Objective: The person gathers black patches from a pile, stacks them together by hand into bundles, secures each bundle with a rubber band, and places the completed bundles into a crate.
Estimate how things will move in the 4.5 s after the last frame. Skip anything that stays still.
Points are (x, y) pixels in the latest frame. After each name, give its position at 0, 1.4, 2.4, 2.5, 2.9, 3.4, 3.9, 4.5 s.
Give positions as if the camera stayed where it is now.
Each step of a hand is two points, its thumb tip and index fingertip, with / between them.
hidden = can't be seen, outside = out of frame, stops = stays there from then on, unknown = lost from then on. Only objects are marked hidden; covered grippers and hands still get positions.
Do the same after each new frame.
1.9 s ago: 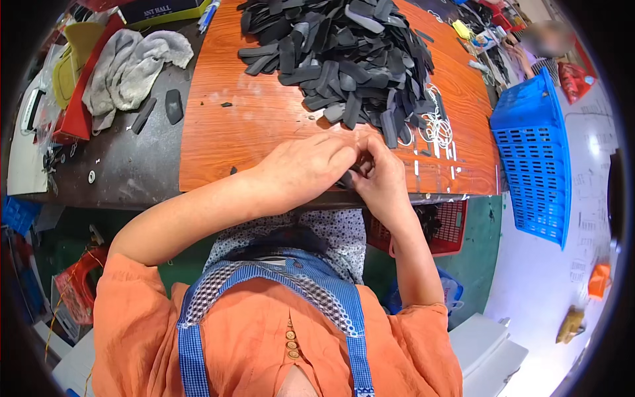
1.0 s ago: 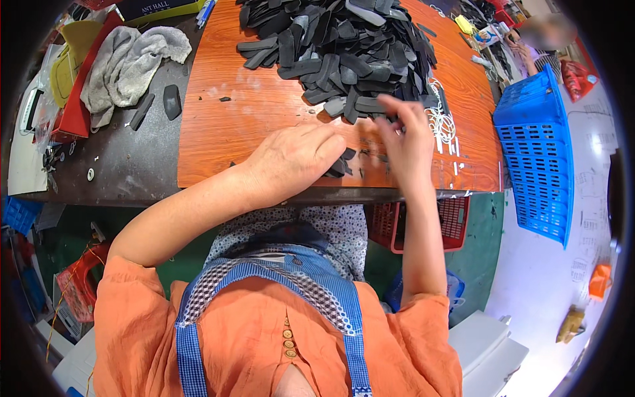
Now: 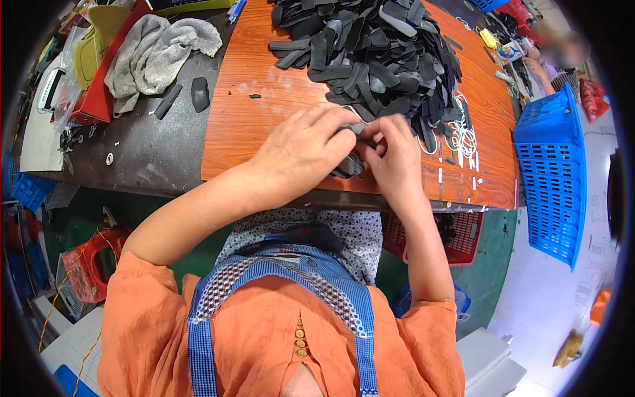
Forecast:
bundle of black patches: (347, 165) (352, 167) (334, 164) (335, 162) (337, 145) (326, 164) (327, 95) (305, 147)
left hand: (330, 158)/(344, 144) (343, 153)/(347, 142) (315, 161)/(327, 147) (317, 155)/(328, 140) (321, 140)/(331, 120) (312, 145)/(323, 130) (308, 101)/(324, 84) (297, 150)/(302, 132)
right hand: (358, 147)/(366, 132) (377, 122)/(384, 109) (350, 125)/(357, 110) (352, 128)/(358, 114) (351, 113)/(347, 91) (355, 120)/(352, 110) (358, 112)/(356, 97) (354, 132)/(357, 120)

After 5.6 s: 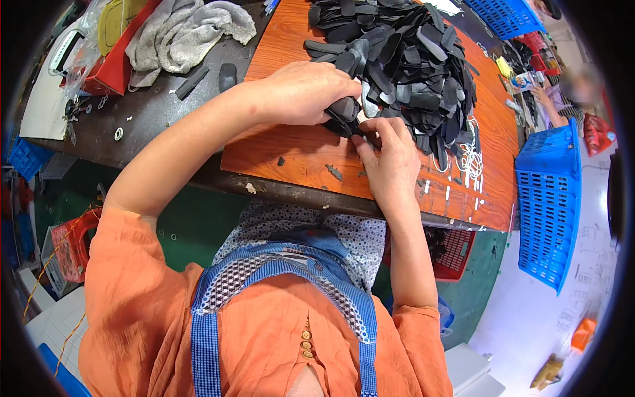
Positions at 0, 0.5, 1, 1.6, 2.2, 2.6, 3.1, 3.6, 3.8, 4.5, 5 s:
bundle of black patches: (343, 114) (340, 155) (365, 140) (348, 154) (358, 145) (347, 153) (344, 147) (364, 160) (353, 166) (369, 142) (361, 144)
left hand: (322, 117)/(346, 100) (318, 155)/(344, 141) (342, 142)/(360, 125) (336, 156)/(346, 142) (338, 144)/(356, 131) (342, 158)/(350, 134) (338, 155)/(348, 133) (348, 168)/(363, 146) (345, 169)/(363, 144) (351, 146)/(365, 123) (342, 150)/(360, 127)
right hand: (358, 141)/(367, 130) (357, 157)/(361, 149) (394, 146)/(406, 139) (377, 129)/(379, 109) (394, 149)/(403, 140) (384, 105)/(394, 91) (403, 127)/(406, 121) (408, 130)/(412, 130) (394, 123)/(401, 112) (383, 117)/(388, 112) (411, 93)/(411, 94)

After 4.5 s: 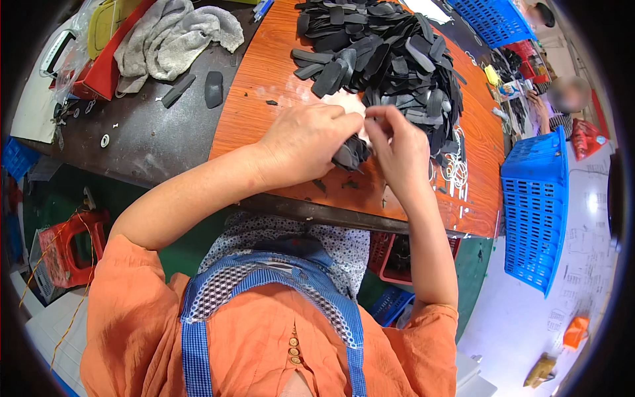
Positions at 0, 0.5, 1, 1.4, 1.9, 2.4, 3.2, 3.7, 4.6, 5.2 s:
bundle of black patches: (351, 153) (344, 155) (317, 96) (325, 166) (324, 184) (337, 183) (385, 178) (389, 178) (377, 134) (394, 211)
thin rubber band: hidden hidden hidden hidden hidden hidden (413, 176) (407, 194) (356, 175) hidden
left hand: (333, 157)/(348, 134) (325, 161)/(343, 139) (341, 109)/(347, 91) (341, 201)/(350, 167) (332, 218)/(336, 188) (338, 210)/(350, 183) (385, 214)/(389, 199) (388, 209)/(400, 187) (362, 169)/(390, 136) (376, 219)/(397, 186)
right hand: (366, 128)/(371, 123) (395, 104)/(395, 104) (355, 121)/(353, 116) (348, 139)/(325, 111) (381, 181)/(378, 178) (370, 195)/(375, 169) (419, 180)/(422, 178) (411, 200)/(414, 198) (325, 227)/(331, 213) (388, 231)/(426, 206)

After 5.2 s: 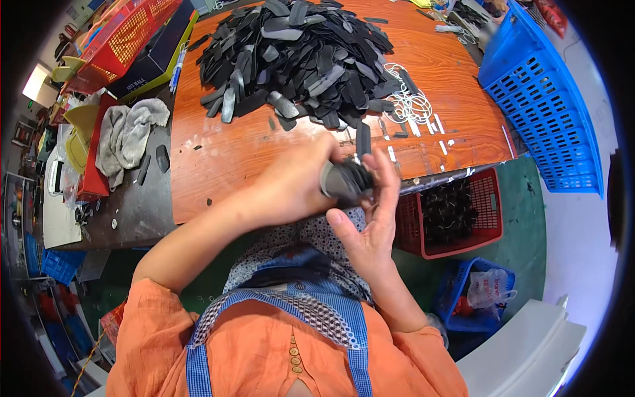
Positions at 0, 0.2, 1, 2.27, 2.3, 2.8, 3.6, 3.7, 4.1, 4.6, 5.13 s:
bundle of black patches: (347, 183) (409, 191) hidden hidden hidden hidden hidden hidden hidden hidden hidden
bundle of black patches: hidden hidden (319, 147) (340, 167) (340, 167) (323, 157) (234, 104) (233, 124) (221, 136) (240, 151) (234, 156)
left hand: (334, 198)/(336, 156) (372, 196)/(394, 143) (313, 137)/(306, 125) (327, 177)/(332, 162) (324, 179)/(330, 164) (319, 174)/(321, 163) (241, 110)/(235, 102) (244, 129)/(234, 119) (229, 130)/(233, 127) (240, 162)/(232, 142) (230, 164)/(226, 151)
right hand: (330, 205)/(365, 160) (433, 191)/(432, 175) (399, 160)/(398, 150) (380, 137)/(390, 123) (380, 141)/(389, 128) (374, 158)/(378, 147) (299, 117)/(293, 102) (302, 117)/(294, 101) (246, 166)/(247, 151) (241, 97)/(238, 94) (245, 111)/(246, 100)

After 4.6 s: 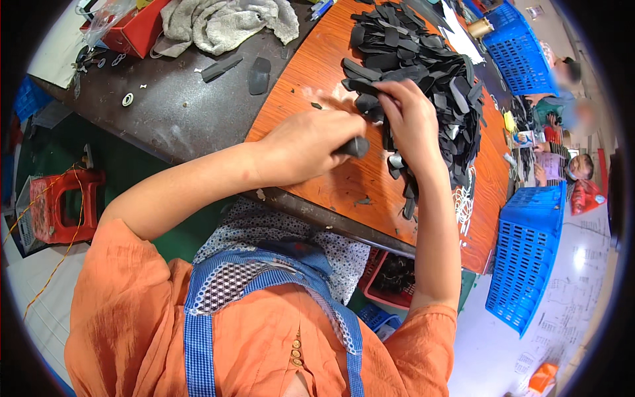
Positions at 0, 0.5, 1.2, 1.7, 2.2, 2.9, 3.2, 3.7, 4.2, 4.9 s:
bundle of black patches: (352, 147) (342, 145) (313, 142) (311, 160) (335, 160) (345, 147) (344, 149) (342, 168) (339, 139) (316, 93)
left hand: (340, 154)/(353, 134) (327, 146)/(341, 136) (303, 155)/(301, 127) (294, 170)/(310, 145) (334, 141)/(342, 123) (331, 146)/(342, 129) (332, 148)/(343, 131) (343, 150)/(343, 140) (329, 137)/(353, 115) (339, 105)/(335, 104)
right hand: (382, 99)/(378, 90) (367, 107)/(375, 99) (377, 107)/(373, 97) (362, 125)/(365, 116) (357, 137)/(361, 118) (373, 87)/(373, 78) (369, 102)/(370, 86) (349, 153)/(356, 140) (376, 116)/(396, 109) (375, 135)/(387, 130)

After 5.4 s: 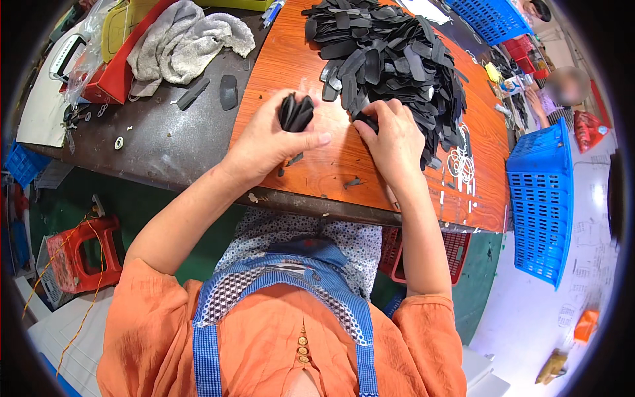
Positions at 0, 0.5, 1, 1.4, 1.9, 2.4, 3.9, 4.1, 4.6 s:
bundle of black patches: (296, 112) (294, 113) (300, 82) (344, 63) (317, 56) (279, 82) (297, 132) (322, 81) (320, 93)
left hand: (327, 123)/(312, 106) (322, 120)/(312, 122) (326, 91)/(313, 96) (344, 78)/(333, 64) (336, 73)/(333, 57) (301, 99)/(290, 93) (298, 141)/(307, 117) (305, 85)/(325, 70) (307, 94)/(321, 82)
right hand: (362, 123)/(371, 113) (351, 99)/(367, 87) (364, 72)/(379, 60) (373, 77)/(380, 74) (340, 78)/(341, 71) (343, 96)/(346, 87) (328, 138)/(324, 125) (326, 135)/(320, 119) (338, 143)/(348, 131)

